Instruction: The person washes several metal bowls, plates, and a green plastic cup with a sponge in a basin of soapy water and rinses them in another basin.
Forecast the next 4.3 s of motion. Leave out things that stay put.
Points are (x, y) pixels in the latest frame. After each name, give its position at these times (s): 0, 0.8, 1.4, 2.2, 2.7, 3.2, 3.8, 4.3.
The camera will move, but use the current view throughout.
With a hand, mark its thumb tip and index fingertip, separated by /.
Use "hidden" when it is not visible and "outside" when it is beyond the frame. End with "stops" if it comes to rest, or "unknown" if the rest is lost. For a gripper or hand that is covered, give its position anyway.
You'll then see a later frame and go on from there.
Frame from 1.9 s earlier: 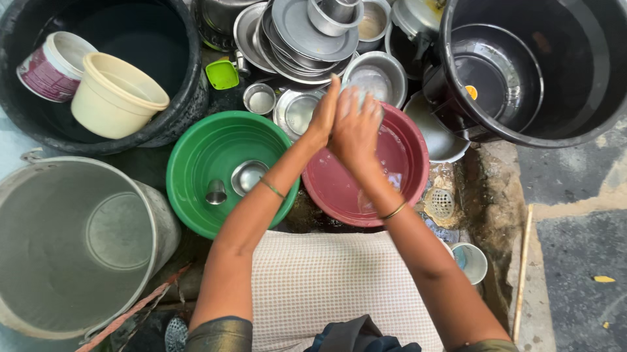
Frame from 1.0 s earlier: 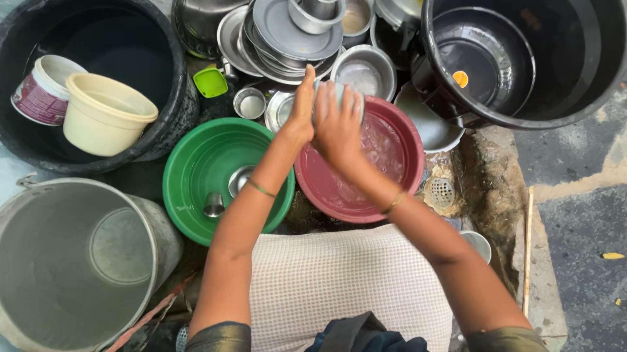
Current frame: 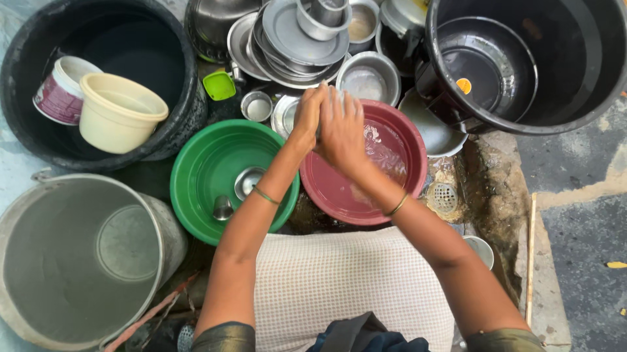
straight-sided steel pot: (335, 110) (339, 106) (349, 124) (341, 122) (356, 127) (339, 116) (339, 122) (337, 130)
left hand: (320, 84)/(327, 95) (333, 106)/(323, 94) (363, 128)/(361, 126) (373, 143)/(361, 129) (372, 133)/(374, 126) (357, 138)/(357, 120) (301, 96)/(309, 95) (313, 109)/(328, 108)
right hand: (314, 142)/(330, 92) (358, 77)/(337, 79) (364, 99)/(348, 97) (370, 97)/(352, 98) (367, 103)/(348, 101) (369, 101)/(357, 101) (359, 107)/(352, 107) (343, 158)/(323, 139)

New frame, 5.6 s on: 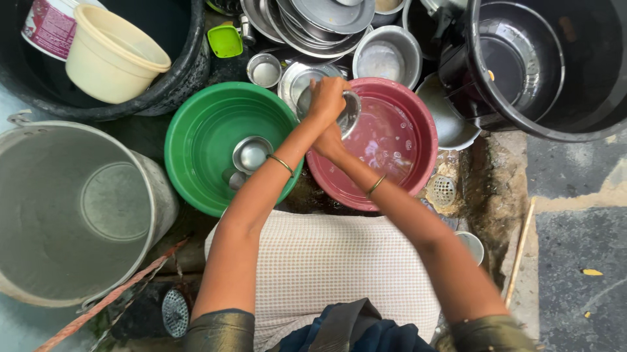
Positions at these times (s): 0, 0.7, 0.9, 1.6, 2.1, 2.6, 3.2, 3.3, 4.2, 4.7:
straight-sided steel pot: (330, 110) (367, 90) (351, 109) (368, 89) (355, 111) (342, 106) (329, 112) (328, 109) (340, 110) (334, 115)
green scrub sponge: hidden hidden (351, 115) (360, 100) (345, 119) hidden hidden hidden hidden hidden
left hand: (337, 95)/(352, 89) (344, 79)/(359, 55) (343, 90)/(366, 81) (347, 81)/(368, 60) (352, 93)/(372, 86) (306, 92)/(328, 88) (298, 88)/(329, 69) (295, 81)/(325, 63) (315, 86)/(338, 67) (308, 88)/(332, 84)
right hand: (304, 136)/(306, 119) (347, 116)/(342, 116) (349, 132)/(339, 121) (345, 126)/(341, 118) (345, 129)/(346, 127) (324, 139)/(322, 119) (318, 133)/(312, 115) (325, 117)/(309, 101) (328, 126)/(315, 102) (317, 129)/(314, 92)

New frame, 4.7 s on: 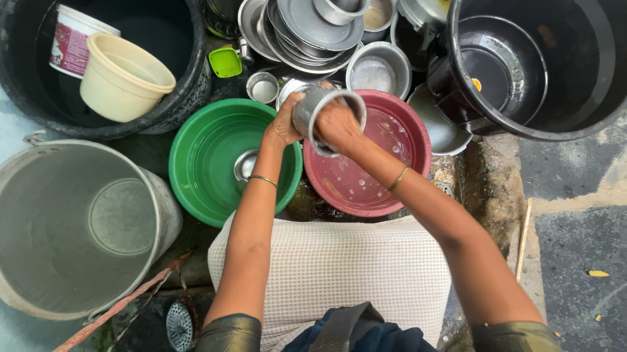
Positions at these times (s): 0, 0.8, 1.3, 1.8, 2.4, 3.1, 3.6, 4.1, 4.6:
straight-sided steel pot: (329, 119) (342, 128) (360, 80) (362, 74) (355, 82) (348, 90) (353, 123) (359, 107) (346, 102)
left hand: (304, 95)/(326, 91) (333, 100)/(352, 95) (337, 85)/(338, 67) (336, 76)/(345, 68) (323, 75)/(337, 68) (339, 80)/(323, 55) (348, 103)/(353, 104) (371, 112)/(363, 96) (348, 130)/(356, 118)
right hand: (314, 134)/(309, 100) (320, 128)/(331, 107) (348, 79)/(344, 74) (360, 73)/(361, 65) (330, 128)/(332, 90) (367, 96)/(355, 94) (395, 80)/(391, 75) (370, 73)/(369, 86) (349, 87)/(354, 80)

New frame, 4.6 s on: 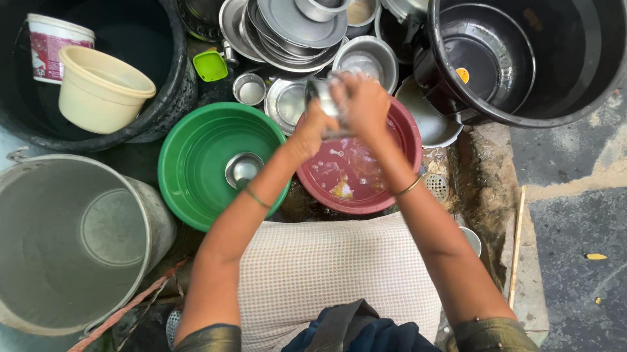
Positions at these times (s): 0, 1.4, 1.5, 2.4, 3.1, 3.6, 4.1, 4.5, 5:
straight-sided steel pot: (331, 105) (357, 134) (361, 140) (351, 141) (360, 134) (272, 151) (240, 155) stops
green scrub sponge: hidden (425, 167) (430, 170) (430, 166) (430, 165) (434, 166) (439, 172) (434, 175) (434, 172)
wide-rimmed aluminium bowl: (322, 6) (322, 6) (322, 6) (322, 6) (322, 6) (322, 6) (322, 6) (322, 6) (330, 36)
small rounded steel tumbler: outside outside outside outside outside outside outside outside (338, 26)
left hand: (335, 132)/(342, 119) (365, 159)/(363, 146) (358, 167)/(361, 150) (354, 164)/(355, 157) (343, 119)/(344, 121) (283, 116)/(274, 116) (264, 61)/(265, 42) (340, 18)/(340, 4) (324, 61)/(326, 63)
right hand: (331, 90)/(337, 82) (417, 150)/(426, 151) (415, 152)/(425, 154) (417, 148)/(425, 154) (416, 148)/(427, 152) (421, 150)/(430, 155) (422, 153)/(431, 157) (419, 156)/(429, 161) (420, 155)/(429, 163)

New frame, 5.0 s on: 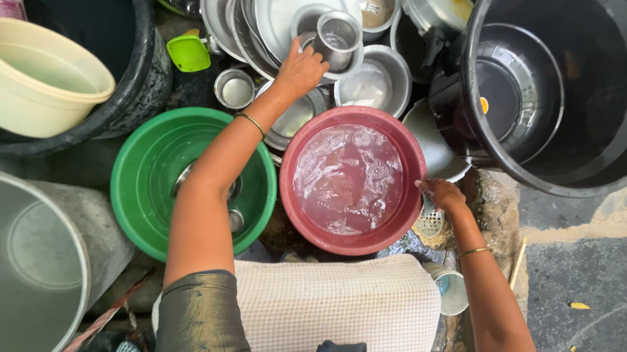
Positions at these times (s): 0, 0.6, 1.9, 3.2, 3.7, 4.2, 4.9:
green scrub sponge: (428, 200) (430, 200) (341, 112) hidden hidden hidden hidden
wide-rimmed aluminium bowl: (326, 43) (257, 103) (312, 123) (349, 108) (355, 118) (360, 110) (352, 98)
small rounded steel tumbler: (337, 38) (242, 77) (185, 93) stops
left hand: (318, 68)/(320, 70) (243, 100)/(246, 94) (297, 79)/(301, 95) (332, 110)/(332, 115) (344, 105)/(339, 111) (344, 95)/(337, 105) (370, 131)/(367, 128)
right hand: (415, 181)/(424, 189) (417, 179)/(425, 184) (327, 125)/(330, 107) (356, 52)/(367, 48) (363, 65)/(363, 64) (349, 86)/(356, 74) (373, 111)/(365, 112)

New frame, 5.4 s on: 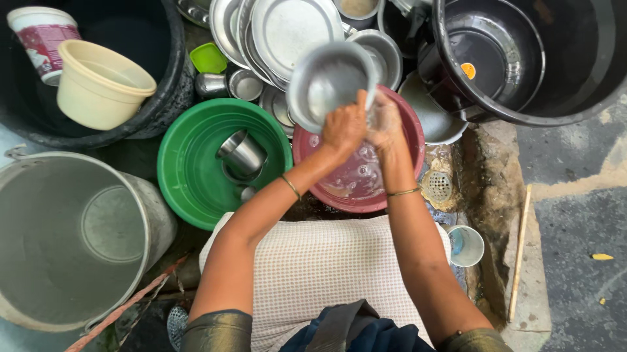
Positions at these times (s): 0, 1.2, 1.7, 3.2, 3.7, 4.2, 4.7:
green scrub sponge: hidden hidden hidden (337, 128) (362, 99) (359, 87) (352, 92)
wide-rimmed aluminium bowl: (332, 88) (357, 100) (353, 103) (357, 116) (359, 114) stops
left hand: (367, 103)/(362, 100) (328, 91)/(332, 66) (337, 83)/(351, 65) (333, 97)/(355, 72) (332, 107)/(351, 79) (332, 104)/(348, 74) (329, 104)/(344, 76)
right hand: (382, 88)/(366, 92) (325, 135)/(326, 122) (334, 138)/(331, 118) (345, 140)/(343, 123) (346, 126)/(347, 110) (335, 119)/(336, 98) (330, 127)/(327, 119)

